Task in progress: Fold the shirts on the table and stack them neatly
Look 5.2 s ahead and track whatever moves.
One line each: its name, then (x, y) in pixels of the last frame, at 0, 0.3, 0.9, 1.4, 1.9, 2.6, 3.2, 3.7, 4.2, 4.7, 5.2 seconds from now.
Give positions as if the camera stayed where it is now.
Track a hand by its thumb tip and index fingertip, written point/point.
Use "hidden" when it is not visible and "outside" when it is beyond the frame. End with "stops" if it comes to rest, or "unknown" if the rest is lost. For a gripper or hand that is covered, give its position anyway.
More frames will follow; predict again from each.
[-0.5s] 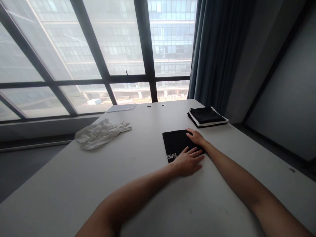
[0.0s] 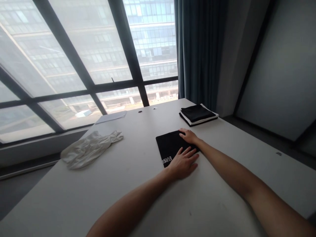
black T-shirt with white lettering: (176, 146) (176, 146) (176, 146) (176, 146) (178, 146) (177, 145) (181, 132) (199, 105) (199, 110) (197, 113) (197, 113)
left hand: (198, 166)/(201, 156) (197, 165)/(201, 155) (198, 165)/(201, 156) (164, 137)/(163, 136) (163, 146)/(159, 139) (165, 144)/(163, 141) (169, 136)/(167, 126) (187, 110)/(186, 100) (189, 113)/(185, 108) (192, 111)/(189, 108) (188, 108)/(187, 105)
right hand: (180, 134)/(178, 130) (180, 134)/(178, 129) (180, 134)/(179, 129) (185, 130)/(184, 127) (184, 140)/(188, 139) (184, 139)/(186, 139) (189, 124)/(188, 122) (207, 101)/(206, 99) unknown

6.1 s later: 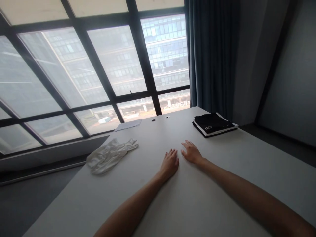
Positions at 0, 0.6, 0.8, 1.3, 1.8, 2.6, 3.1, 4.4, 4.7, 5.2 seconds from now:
white T-shirt: (110, 155) (110, 155) (110, 155) (112, 155) (114, 154) (166, 149) (169, 148) (167, 148) (169, 145) (169, 145)
left hand: (178, 159)/(179, 151) (179, 160)/(181, 155) (166, 152)/(166, 146) (126, 153)/(120, 151) (129, 153)/(126, 150) (160, 158)/(165, 152) (155, 152)/(158, 147) (160, 156)/(161, 152) (156, 150)/(157, 151) (150, 146)/(150, 146)
right hand: (182, 150)/(182, 144) (182, 156)/(182, 150) (183, 156)/(183, 150) (183, 156)/(183, 150) (183, 156)/(183, 150) (186, 149)/(184, 143) (183, 154)/(182, 153) (180, 156)/(181, 158) (190, 144)/(190, 146) (196, 139)/(196, 142)

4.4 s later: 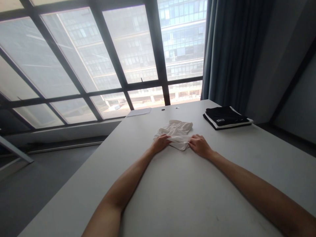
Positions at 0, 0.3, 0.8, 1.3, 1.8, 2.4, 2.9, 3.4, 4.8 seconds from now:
white T-shirt: (177, 135) (178, 133) (179, 133) (177, 133) (178, 135) (178, 135) (178, 134) (182, 127) (173, 154)
left hand: (170, 141)/(171, 138) (167, 135)/(167, 137) (161, 131)/(161, 132) (169, 140)/(169, 134) (156, 134)/(161, 130) (158, 137)/(160, 130) (163, 138)/(166, 138) unknown
right hand: (189, 144)/(190, 145) (200, 133)/(200, 135) (206, 130)/(206, 132) (189, 142)/(187, 141) (197, 135)/(196, 136) (203, 131)/(202, 132) (202, 130)/(202, 131) (201, 131)/(200, 131) (198, 170)/(194, 172)

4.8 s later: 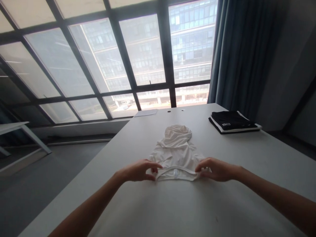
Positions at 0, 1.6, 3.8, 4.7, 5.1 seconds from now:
white T-shirt: (176, 153) (178, 159) (185, 156) (182, 157) (182, 160)
right hand: (200, 170)/(196, 172) (190, 150)/(187, 143) unknown

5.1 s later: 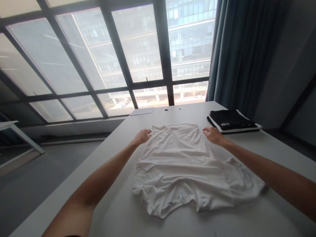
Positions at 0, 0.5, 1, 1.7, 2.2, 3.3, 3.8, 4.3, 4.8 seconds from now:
left hand: (151, 136)/(152, 134) (157, 127)/(155, 127) (158, 123)/(155, 123) (153, 122)/(151, 122) (149, 126)/(148, 125) (153, 121)/(151, 120) (164, 128)/(160, 126) (165, 129)/(164, 125) (159, 168)/(161, 155)
right hand: (204, 132)/(202, 132) (189, 121)/(188, 121) (186, 119)/(187, 118) (194, 117)/(195, 117) (193, 115)/(197, 115) unknown

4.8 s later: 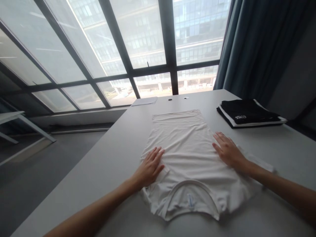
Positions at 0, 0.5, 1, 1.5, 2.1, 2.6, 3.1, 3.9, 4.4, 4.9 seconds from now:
white T-shirt: (184, 153) (184, 155) (183, 157) (182, 160) (182, 160) (182, 160) (182, 160) (182, 157) stops
left hand: (164, 165)/(166, 152) (164, 170)/(160, 174) (102, 176)/(100, 174) (164, 190)/(169, 172) (180, 209)/(189, 185) (164, 166)/(168, 155) (161, 164)/(163, 152) (166, 170)/(169, 158) (167, 173)/(170, 160) (141, 157)/(144, 154)
right hand: (214, 143)/(211, 135) (225, 151)/(223, 144) (226, 152)/(223, 143) (208, 170)/(203, 158) (205, 186)/(196, 169) (219, 163)/(213, 152) (235, 151)/(233, 141) (239, 152)/(229, 147) (220, 164)/(214, 151) (211, 182)/(202, 166)

